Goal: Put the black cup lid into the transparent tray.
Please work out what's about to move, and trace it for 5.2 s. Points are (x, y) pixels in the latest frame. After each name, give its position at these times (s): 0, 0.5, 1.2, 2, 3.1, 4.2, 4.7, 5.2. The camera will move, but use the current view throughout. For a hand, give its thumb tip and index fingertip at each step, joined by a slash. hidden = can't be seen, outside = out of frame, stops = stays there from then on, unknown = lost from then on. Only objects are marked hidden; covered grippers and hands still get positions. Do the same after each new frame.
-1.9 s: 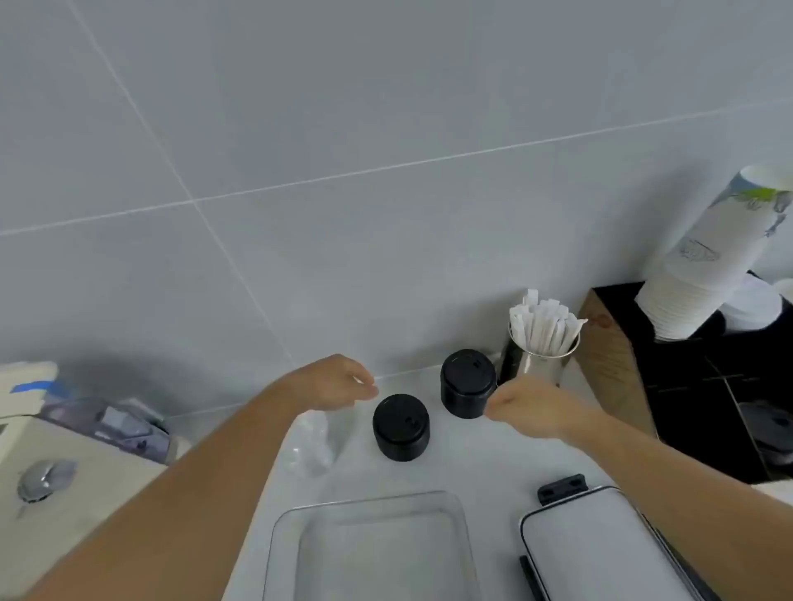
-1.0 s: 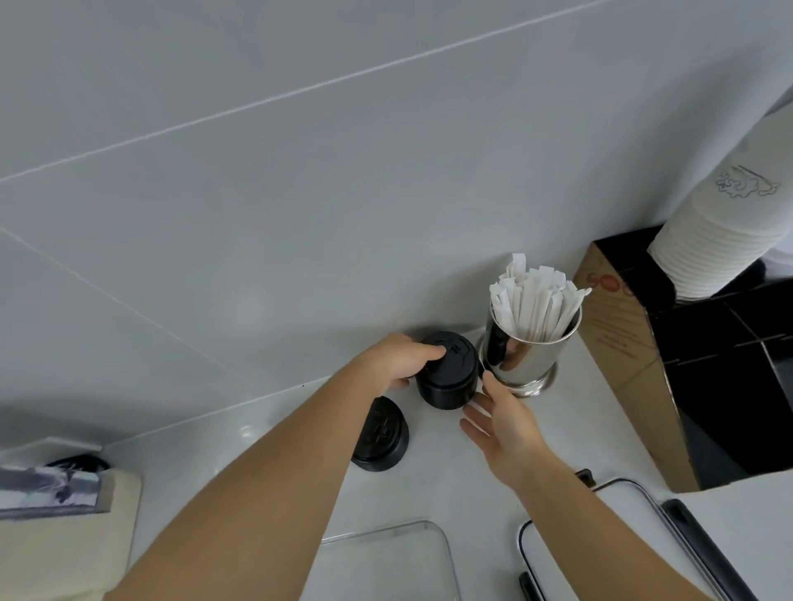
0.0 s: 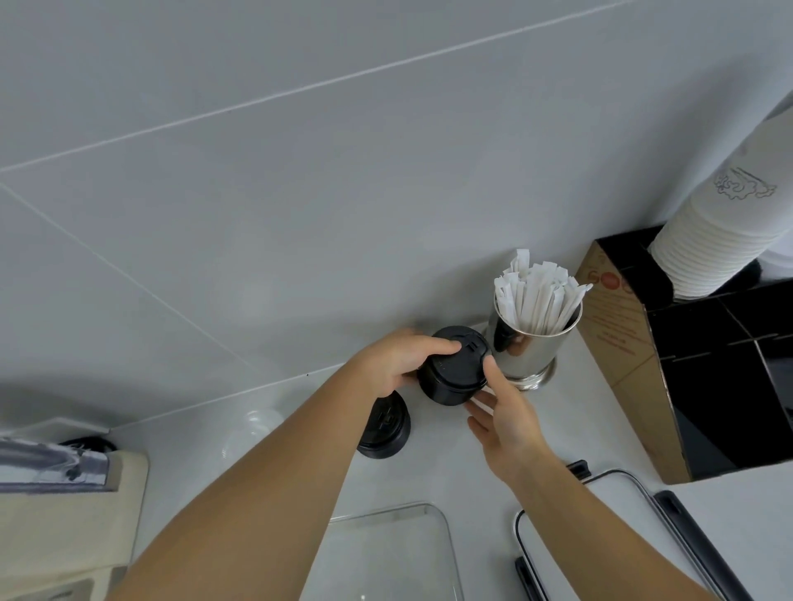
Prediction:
stack of black cup lids: (454, 364) (444, 372) (380, 542) outside outside (403, 575) (409, 570) (409, 570)
left hand: (460, 347)/(451, 350) (440, 356)/(425, 360) (340, 592)/(335, 527) outside outside outside/(386, 586) outside/(406, 599) outside
right hand: (479, 360)/(470, 365) (473, 366)/(466, 368) (412, 549)/(410, 524) outside outside outside/(420, 564) outside/(426, 598) outside/(458, 594)

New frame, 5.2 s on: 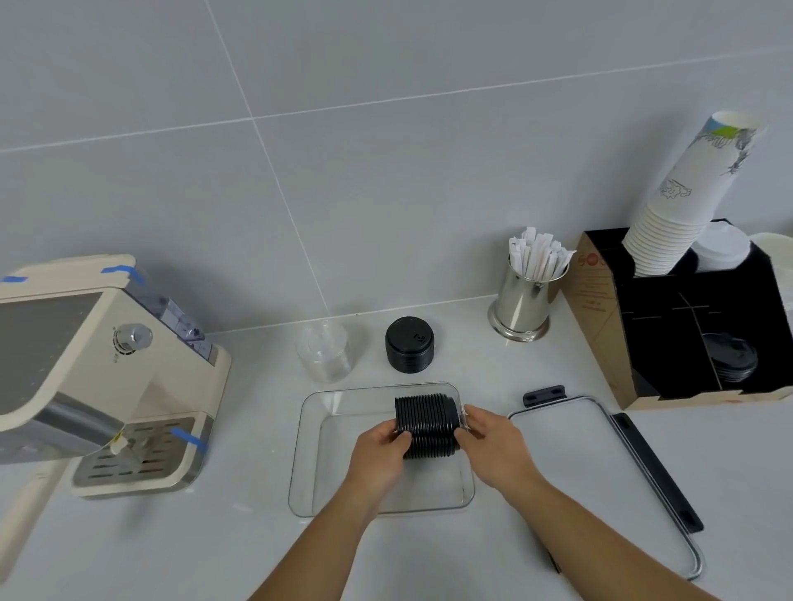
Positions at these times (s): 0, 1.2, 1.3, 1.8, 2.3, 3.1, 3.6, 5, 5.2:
stack of black cup lids: (409, 343) (409, 343) (409, 343) (409, 343) (409, 342) (408, 325) (407, 327) (433, 468) (429, 470)
left hand: (408, 436)/(422, 421) (385, 344)/(389, 345) (389, 343)/(391, 347) (398, 335)/(390, 340) (394, 340)/(399, 342) (389, 322)/(388, 327) (384, 331)/(380, 325) (400, 442)/(410, 450) (402, 447)/(409, 456)
right hand: (461, 435)/(462, 433) (455, 342)/(453, 337) (452, 341)/(450, 337) (436, 335)/(436, 335) (428, 334)/(427, 339) (431, 310)/(425, 316) (425, 316)/(428, 315) (451, 494)/(430, 441) (442, 493)/(419, 442)

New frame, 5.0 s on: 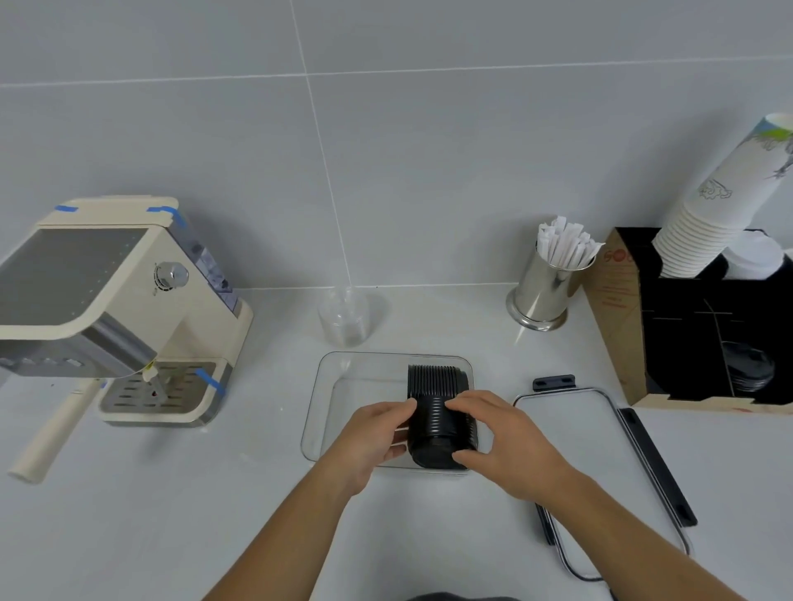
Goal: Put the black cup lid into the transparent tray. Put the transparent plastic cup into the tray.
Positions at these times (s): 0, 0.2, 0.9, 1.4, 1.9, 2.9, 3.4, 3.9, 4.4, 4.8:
left hand: (413, 403)/(421, 412) (414, 407)/(419, 417) (436, 415)/(426, 433) (431, 418)/(414, 442) (421, 422)/(409, 444) (299, 362)/(313, 366) (293, 336)/(302, 343) (320, 308)/(320, 316) (327, 310)/(332, 320) (325, 308)/(327, 319)
right hand: (457, 455)/(442, 405) (449, 454)/(431, 405) (443, 458)/(428, 403) (456, 451)/(448, 411) (460, 445)/(449, 413) (433, 340)/(423, 349) (390, 298)/(385, 311) (363, 297)/(367, 301) (359, 303)/(360, 311) (356, 300)/(355, 308)

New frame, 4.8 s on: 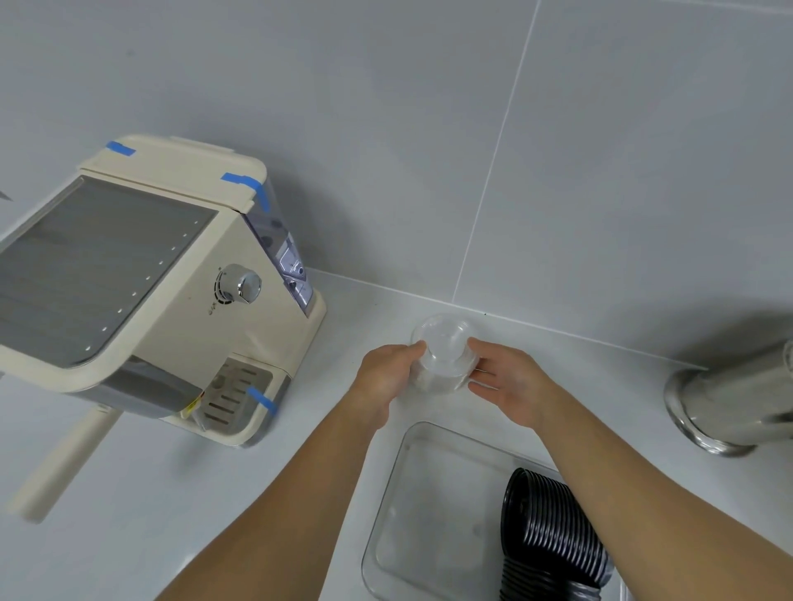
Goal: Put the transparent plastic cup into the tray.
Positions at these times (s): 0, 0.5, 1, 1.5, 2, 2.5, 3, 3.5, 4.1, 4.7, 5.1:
transparent plastic cup: (444, 352) (442, 347) (440, 339) (444, 345) (442, 341) (445, 339) (451, 361) (455, 445) (454, 542) (472, 571) (455, 548)
left hand: (422, 343)/(416, 350) (420, 340)/(415, 347) (423, 327)/(417, 338) (425, 332)/(424, 343) (427, 329)/(420, 339) (422, 329)/(415, 334) (424, 352)/(418, 350) (425, 455)/(416, 415) (436, 599)/(412, 472) (475, 588)/(435, 519) (440, 539)/(445, 534)
right hand: (466, 346)/(460, 351) (470, 339)/(463, 341) (460, 331)/(455, 334) (461, 340)/(456, 345) (461, 338)/(456, 345) (465, 334)/(462, 335) (477, 358)/(472, 348) (486, 440)/(487, 395) outside/(473, 458) (479, 566)/(471, 475) (445, 501)/(446, 503)

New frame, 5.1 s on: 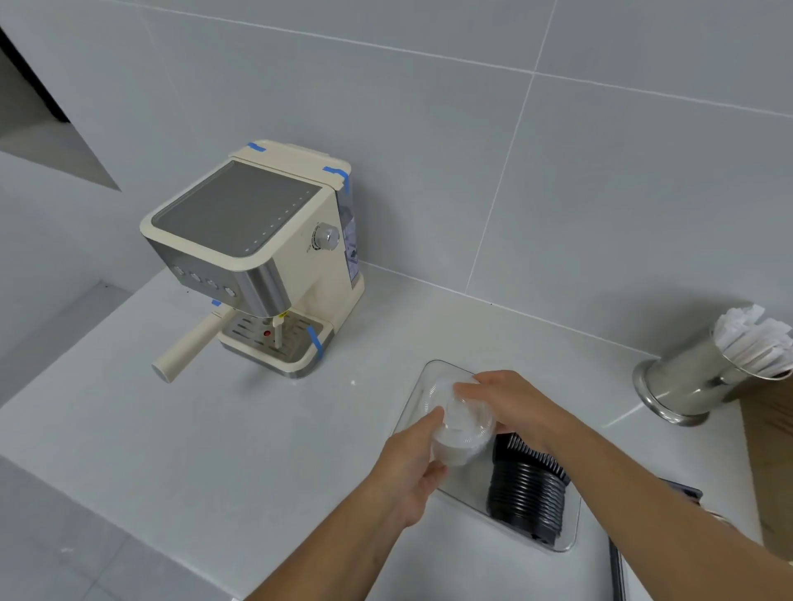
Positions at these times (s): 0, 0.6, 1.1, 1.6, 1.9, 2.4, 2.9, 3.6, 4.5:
transparent plastic cup: (458, 424) (448, 425) (444, 422) (447, 418) (443, 419) (443, 413) (445, 405) stops
left hand: (449, 414)/(451, 423) (439, 407)/(444, 412) (442, 418)/(444, 417) (441, 421)/(439, 420) (410, 427)/(413, 423) (397, 428)/(392, 457) (394, 434)/(396, 457) (444, 429)/(432, 398) (521, 483)/(525, 483)
right hand: (453, 391)/(454, 402) (451, 399)/(447, 403) (461, 409)/(449, 407) (459, 435)/(450, 428) (455, 435)/(454, 428) (448, 423)/(453, 413) (454, 412)/(454, 402) (525, 472)/(515, 442) (547, 514)/(550, 467)

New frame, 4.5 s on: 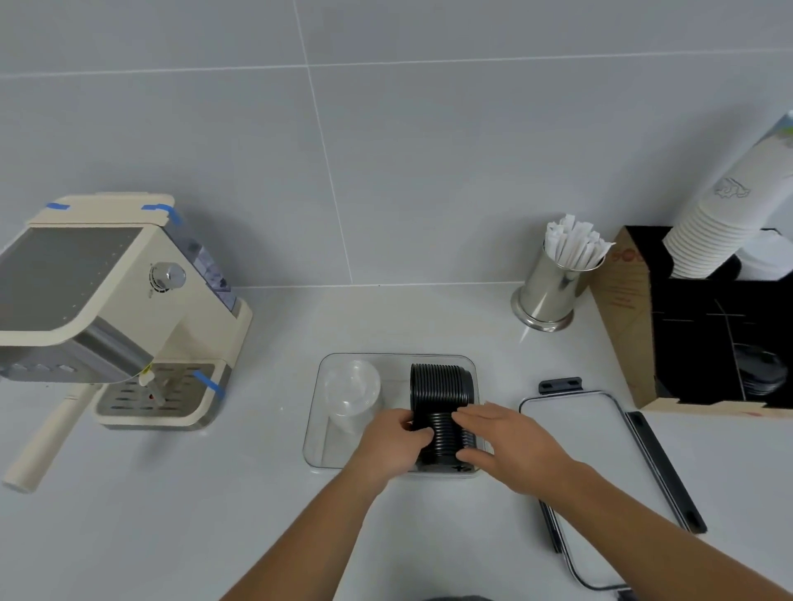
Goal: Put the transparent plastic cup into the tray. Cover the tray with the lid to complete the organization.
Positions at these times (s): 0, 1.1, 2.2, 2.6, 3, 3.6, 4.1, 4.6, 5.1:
left hand: (430, 433)/(436, 432) (433, 390)/(427, 393) (419, 375)/(442, 391) (422, 382)/(443, 397) (417, 371)/(441, 389) (392, 389)/(403, 394) (375, 450)/(389, 453) (476, 482)/(489, 485) (542, 496)/(540, 498)
right hand: (458, 450)/(454, 409) (475, 412)/(472, 380) (460, 403)/(449, 381) (463, 414)/(454, 394) (464, 403)/(457, 380) (477, 380)/(469, 368) (515, 416)/(503, 409) (682, 470)/(659, 465) (726, 480)/(711, 476)

